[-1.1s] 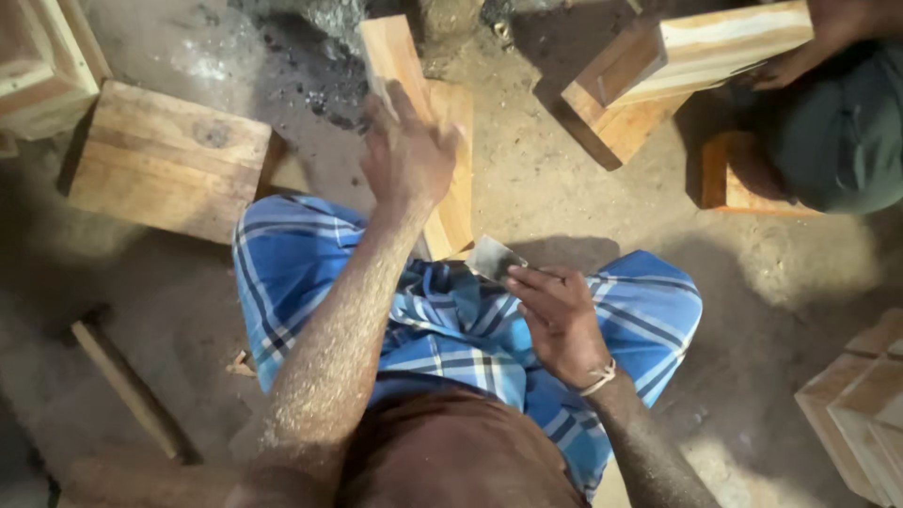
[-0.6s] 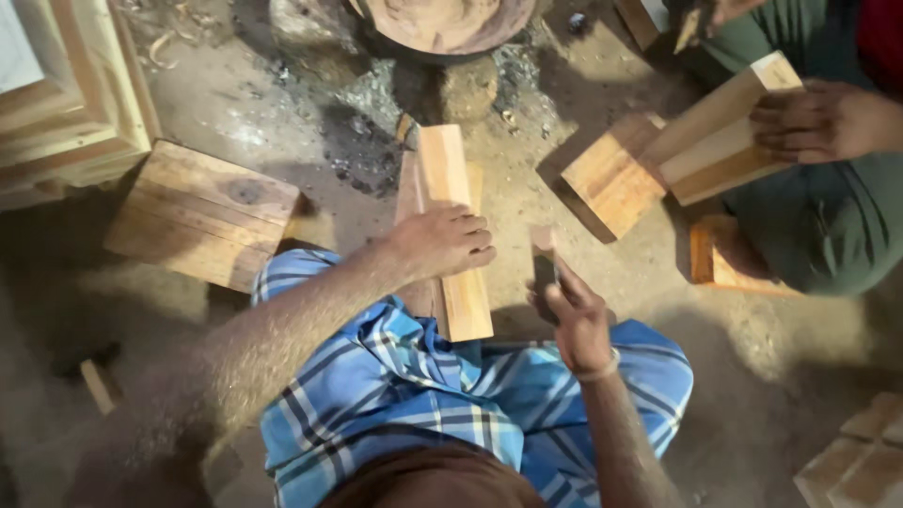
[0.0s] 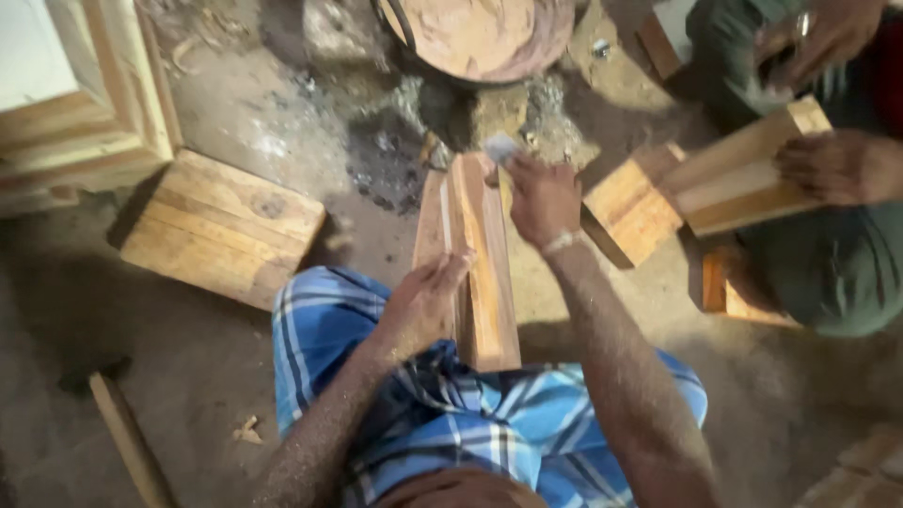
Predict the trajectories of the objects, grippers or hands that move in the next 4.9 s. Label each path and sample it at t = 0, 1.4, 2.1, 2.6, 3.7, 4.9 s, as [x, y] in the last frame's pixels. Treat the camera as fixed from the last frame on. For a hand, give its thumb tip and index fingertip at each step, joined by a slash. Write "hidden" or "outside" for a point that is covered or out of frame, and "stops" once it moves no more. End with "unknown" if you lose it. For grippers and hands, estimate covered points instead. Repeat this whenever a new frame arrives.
flat wooden box: [474, 261] [493, 239] [495, 240] [474, 254] [493, 237] [462, 248]
metal putty scraper: [504, 151] [580, 273] [547, 201] [603, 355] [552, 224] [555, 258]
left hand: [447, 295]/[467, 254] [525, 304]/[507, 274] [518, 342]/[473, 268] [532, 209]/[508, 145] [502, 331]/[489, 264] [484, 210]/[438, 170]
right hand: [518, 188]/[510, 170] [574, 324]/[587, 285] [583, 250]/[566, 224] [614, 401]/[618, 367] [595, 279]/[568, 244] [557, 294]/[558, 262]

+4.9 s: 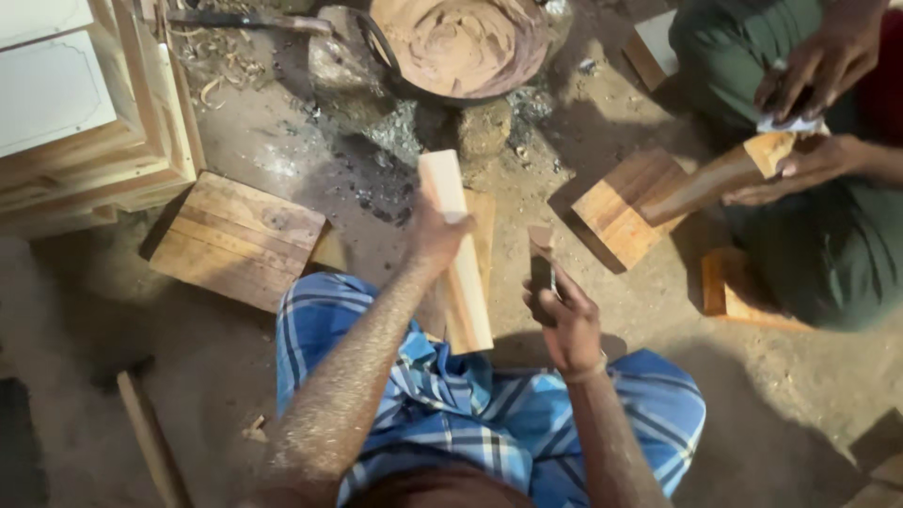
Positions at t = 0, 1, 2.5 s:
metal putty scraper: [542, 260] [522, 359] [495, 233]
left hand: [473, 217]/[430, 183] [454, 213]/[437, 187] [432, 285]/[445, 229]
right hand: [545, 294]/[546, 264] [542, 394]/[525, 367] [522, 268]/[507, 244]

